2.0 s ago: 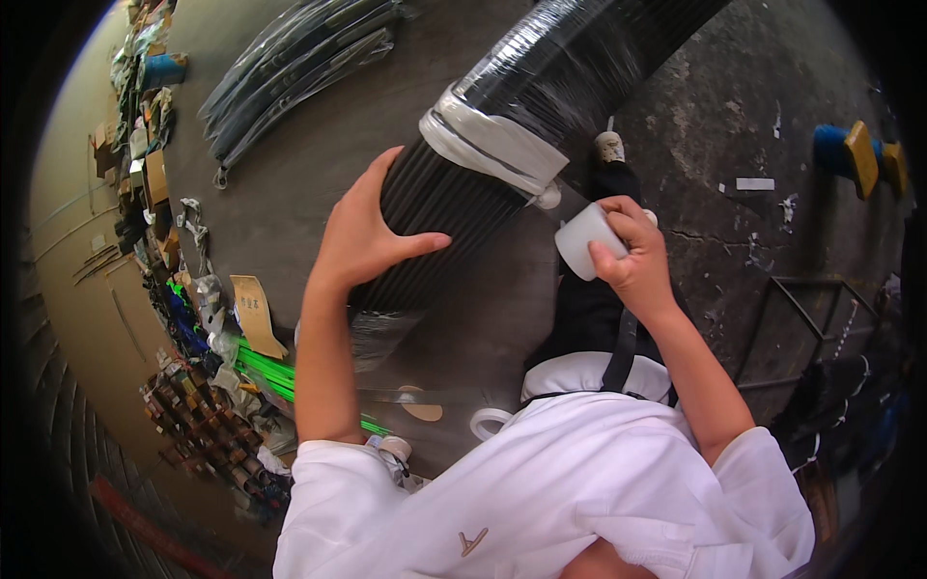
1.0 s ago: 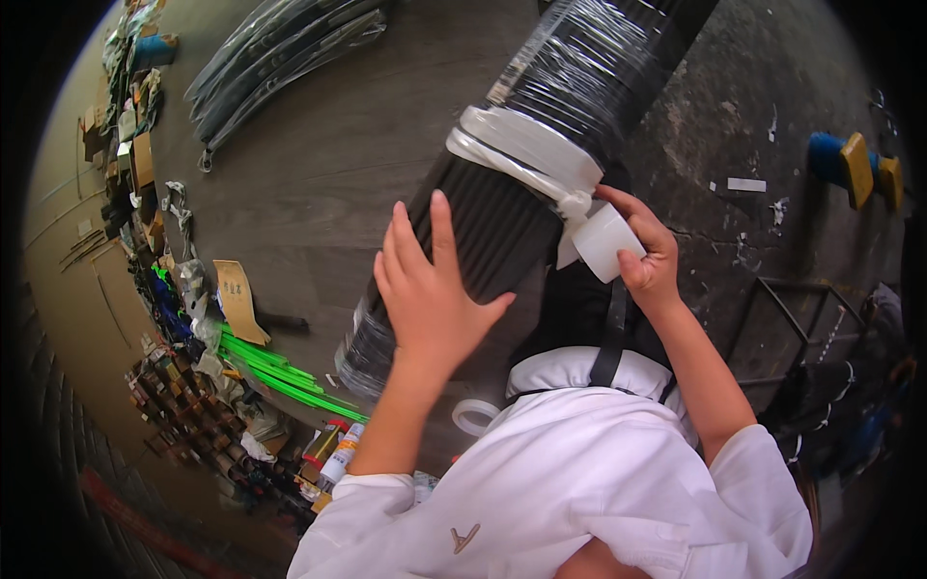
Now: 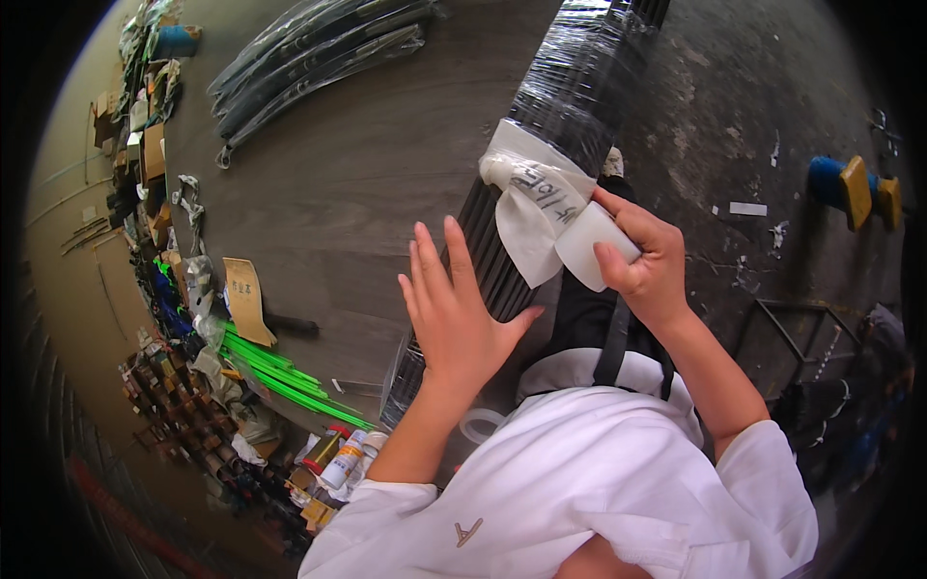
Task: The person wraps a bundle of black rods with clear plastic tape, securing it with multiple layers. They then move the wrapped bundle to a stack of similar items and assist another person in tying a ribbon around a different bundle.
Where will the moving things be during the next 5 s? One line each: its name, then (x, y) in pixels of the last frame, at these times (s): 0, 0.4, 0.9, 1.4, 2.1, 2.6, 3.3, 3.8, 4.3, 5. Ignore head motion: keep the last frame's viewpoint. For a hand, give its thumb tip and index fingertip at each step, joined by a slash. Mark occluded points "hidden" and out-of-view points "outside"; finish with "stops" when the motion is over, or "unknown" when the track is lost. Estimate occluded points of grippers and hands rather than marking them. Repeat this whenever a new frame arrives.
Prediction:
plastic-wrapped bundle of black rods: (542, 159) (534, 180) (521, 178) (536, 196) (583, 219) (509, 200) (491, 191) (562, 234) (541, 225) (475, 194)
roll of clear plastic tape: (595, 246) (613, 278) (597, 253) (604, 277) (637, 307) (545, 297) (564, 255) (624, 317) (586, 314) (536, 256)
left hand: (521, 313)/(448, 222) (504, 321)/(445, 214) (447, 302)/(433, 203) (497, 298)/(469, 203) (484, 271)/(518, 270) (509, 317)/(450, 240) (463, 303)/(414, 203) (480, 325)/(497, 255) (547, 341)/(488, 259) (440, 297)/(410, 198)
right hand: (593, 252)/(605, 239) (611, 300)/(621, 278) (595, 260)/(608, 249) (605, 283)/(611, 274) (645, 311)/(633, 273) (536, 312)/(555, 278) (560, 268)/(575, 246) (629, 321)/(638, 327) (577, 330)/(592, 313) (532, 280)/(543, 250)

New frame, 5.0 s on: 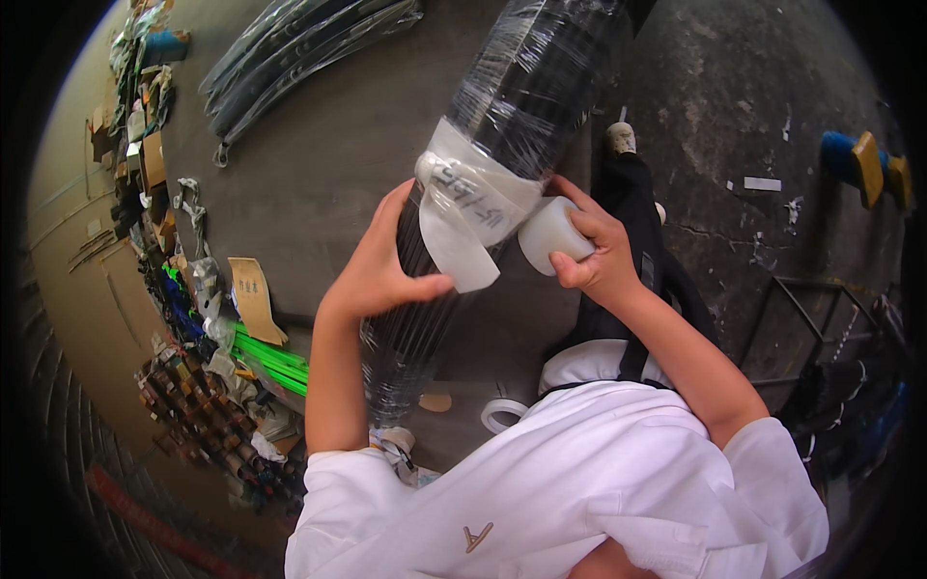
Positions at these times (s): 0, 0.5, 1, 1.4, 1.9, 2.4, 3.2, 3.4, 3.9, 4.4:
plastic-wrapped bundle of black rods: (485, 171) (500, 175) (560, 222) (531, 209) (522, 210) (554, 250) (619, 331) (633, 336) (658, 317) (650, 293)
roll of clear plastic tape: (555, 236) (558, 238) (639, 299) (608, 265) (599, 264) (648, 352) (615, 275) (606, 257) (584, 216) (561, 199)
left hand: (453, 284)/(415, 179) (517, 241)/(446, 126) (550, 273)/(498, 168) (497, 247)/(445, 156) (528, 286)/(447, 167) (484, 278)/(534, 211) (539, 343)/(586, 223) (552, 344)/(582, 210) (566, 250)/(572, 234) (561, 211)/(582, 186)
right hand: (551, 262)/(561, 229) (553, 257)/(562, 233) (635, 328)/(647, 298) (609, 280)/(608, 258) (599, 271)/(590, 258) (643, 370)/(661, 339) (660, 319)/(655, 294) (637, 278)/(628, 253) (607, 245)/(603, 230) (579, 196)/(565, 182)

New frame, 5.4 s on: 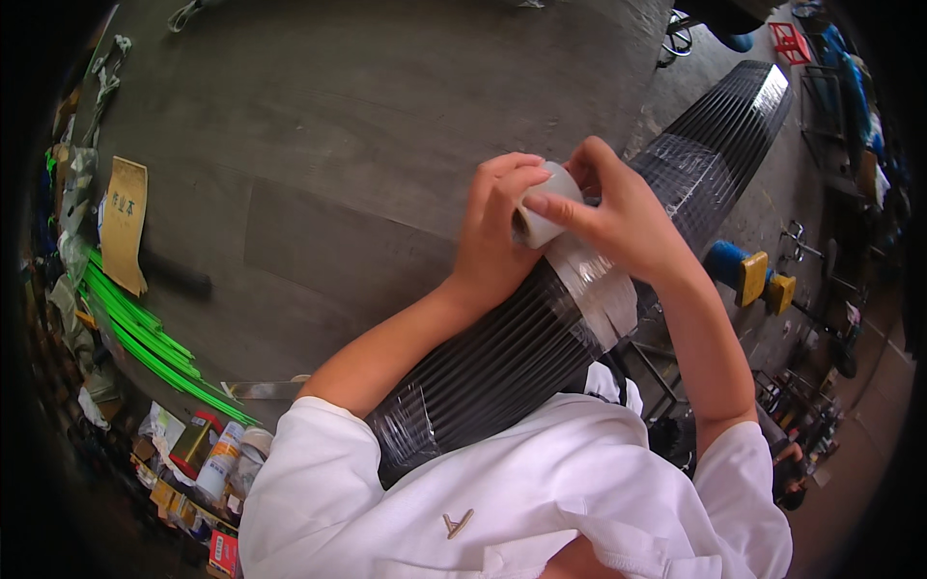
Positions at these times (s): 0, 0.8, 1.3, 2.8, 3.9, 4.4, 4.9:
plastic-wrapped bundle of black rods: (601, 282) (590, 278) (585, 297) (559, 218) (445, 140) (445, 164) (490, 123)
roll of clear plastic tape: (546, 204) (657, 322) (632, 350) (624, 284) (630, 152) (621, 120) hidden
left hand: (554, 225)/(539, 170) (566, 345)/(541, 216) (550, 337)/(536, 234) (514, 294)/(581, 213) (201, 337)/(200, 320) unknown
right hand: (536, 205)/(576, 176) (666, 319)/(669, 323) (640, 353)/(630, 350) (618, 284)/(622, 284) (646, 155)/(614, 142) (631, 117)/(602, 96) (631, 118)/(604, 89)

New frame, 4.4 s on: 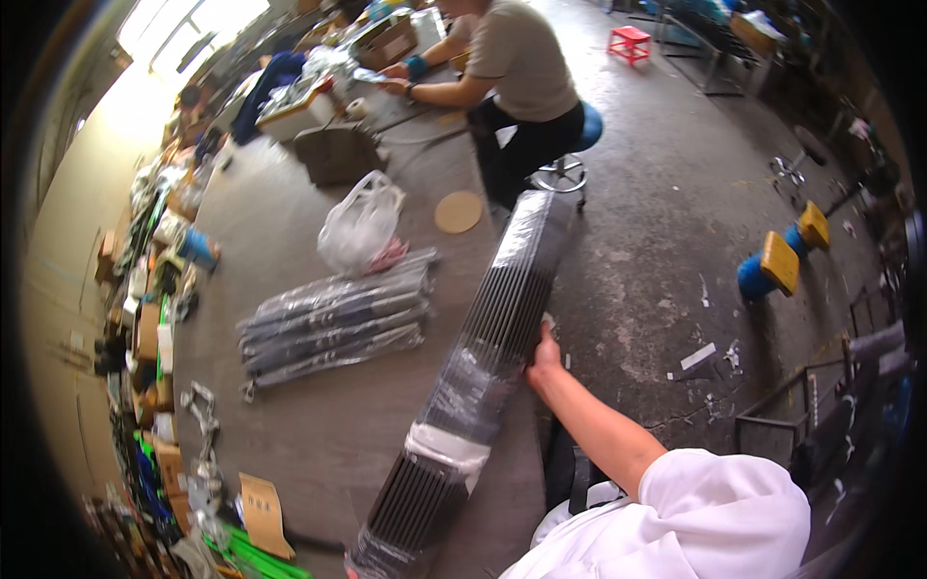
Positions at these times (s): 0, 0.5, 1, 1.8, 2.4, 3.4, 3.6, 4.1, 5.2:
plastic-wrapped bundle of black rods: (455, 431) (464, 393) (570, 340) (787, 408) (807, 392) (810, 400) (834, 383) (832, 383) (813, 367)
roll of clear plastic tape: (547, 323) hidden hidden hidden hidden (840, 398) (846, 393) (855, 353) (831, 438)
right hand: (549, 317)/(526, 316) (555, 312)/(526, 309) (695, 315)/(676, 287) (823, 439)/(823, 419) (842, 404)/(838, 392) (842, 393)/(836, 393) (849, 388)/(844, 395) (854, 359)/(855, 360) (832, 444)/(828, 444)

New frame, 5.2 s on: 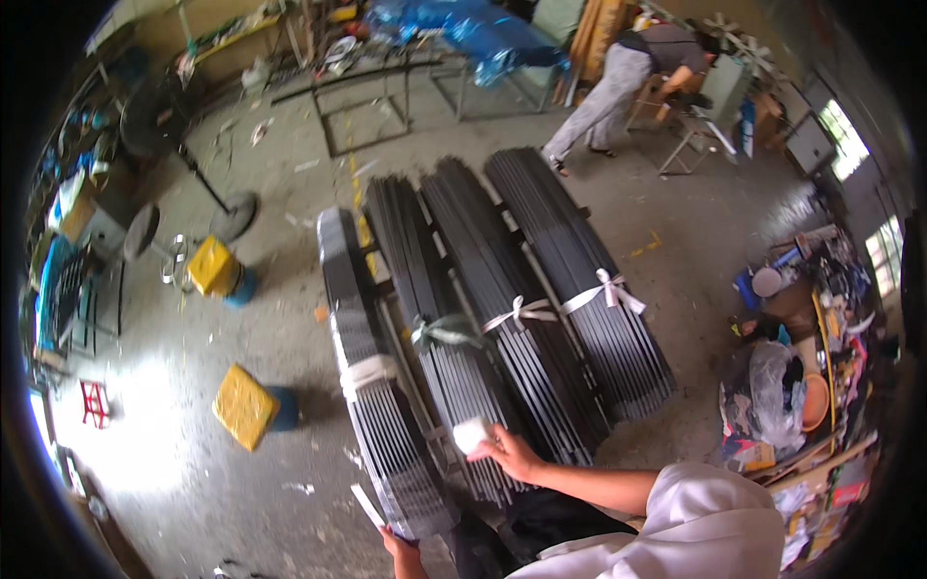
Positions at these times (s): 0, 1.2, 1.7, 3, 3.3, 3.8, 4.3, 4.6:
plastic-wrapped bundle of black rods: (366, 369) (353, 352) (375, 369) stops
roll of clear plastic tape: (471, 436) (562, 518) (609, 481) (639, 377) (637, 381) (636, 406) (618, 426) (561, 434)
left hand: (375, 525)/(387, 518) (388, 510)/(381, 502) outside (687, 573)/(659, 536) outside/(753, 522) (807, 546)/(858, 460) (655, 538)/(635, 506) (590, 539)/(572, 530)
right hand: (481, 444)/(481, 433) (577, 522)/(568, 514) (615, 486)/(598, 483) (632, 390)/(639, 377) (632, 393)/(637, 378) (635, 417)/(637, 397) (619, 443)/(616, 425) (564, 453)/(569, 437)

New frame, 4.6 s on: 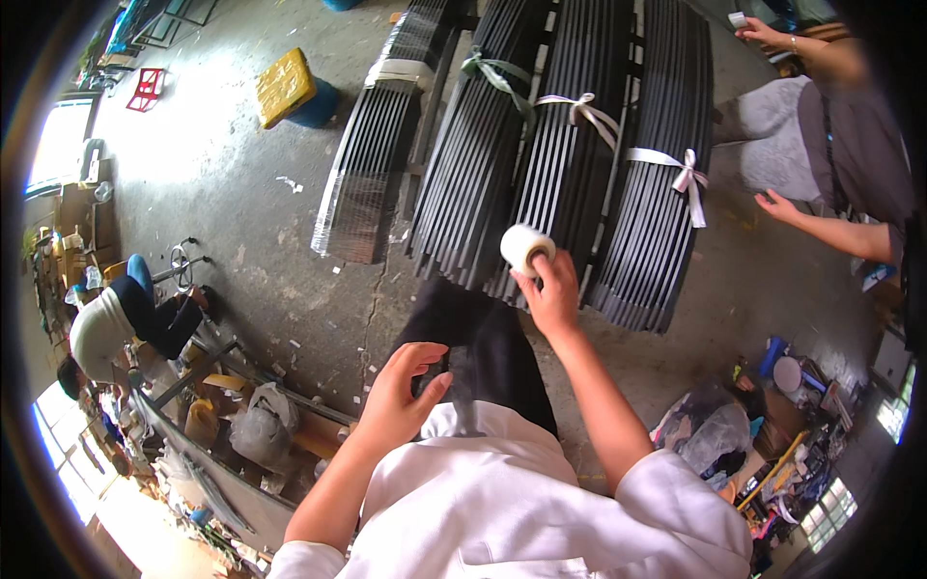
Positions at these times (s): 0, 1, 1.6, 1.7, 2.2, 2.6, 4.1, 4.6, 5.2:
roll of clear plastic tape: (527, 249) (460, 183) (452, 185) (451, 186) (451, 186) (450, 187) (461, 182) stops
single black rod: hidden hidden hidden hidden hidden (603, 181) (624, 162) (629, 168) (642, 227)
left hand: (446, 376)/(442, 350) (397, 272)/(396, 226) (434, 221)/(414, 181) (434, 220)/(413, 182) (440, 221)/(414, 191) (449, 225)/(419, 199) (428, 236)/(404, 205) (511, 252)/(522, 222) (539, 544)/(583, 538)
right hand: (514, 271)/(531, 258) (453, 215)/(461, 185) (606, 233)/(609, 216) (609, 237)/(610, 218) (597, 191)/(602, 185) (588, 207)/(582, 198) (612, 211)/(630, 178) (622, 227)/(640, 194) (616, 272)/(640, 243)

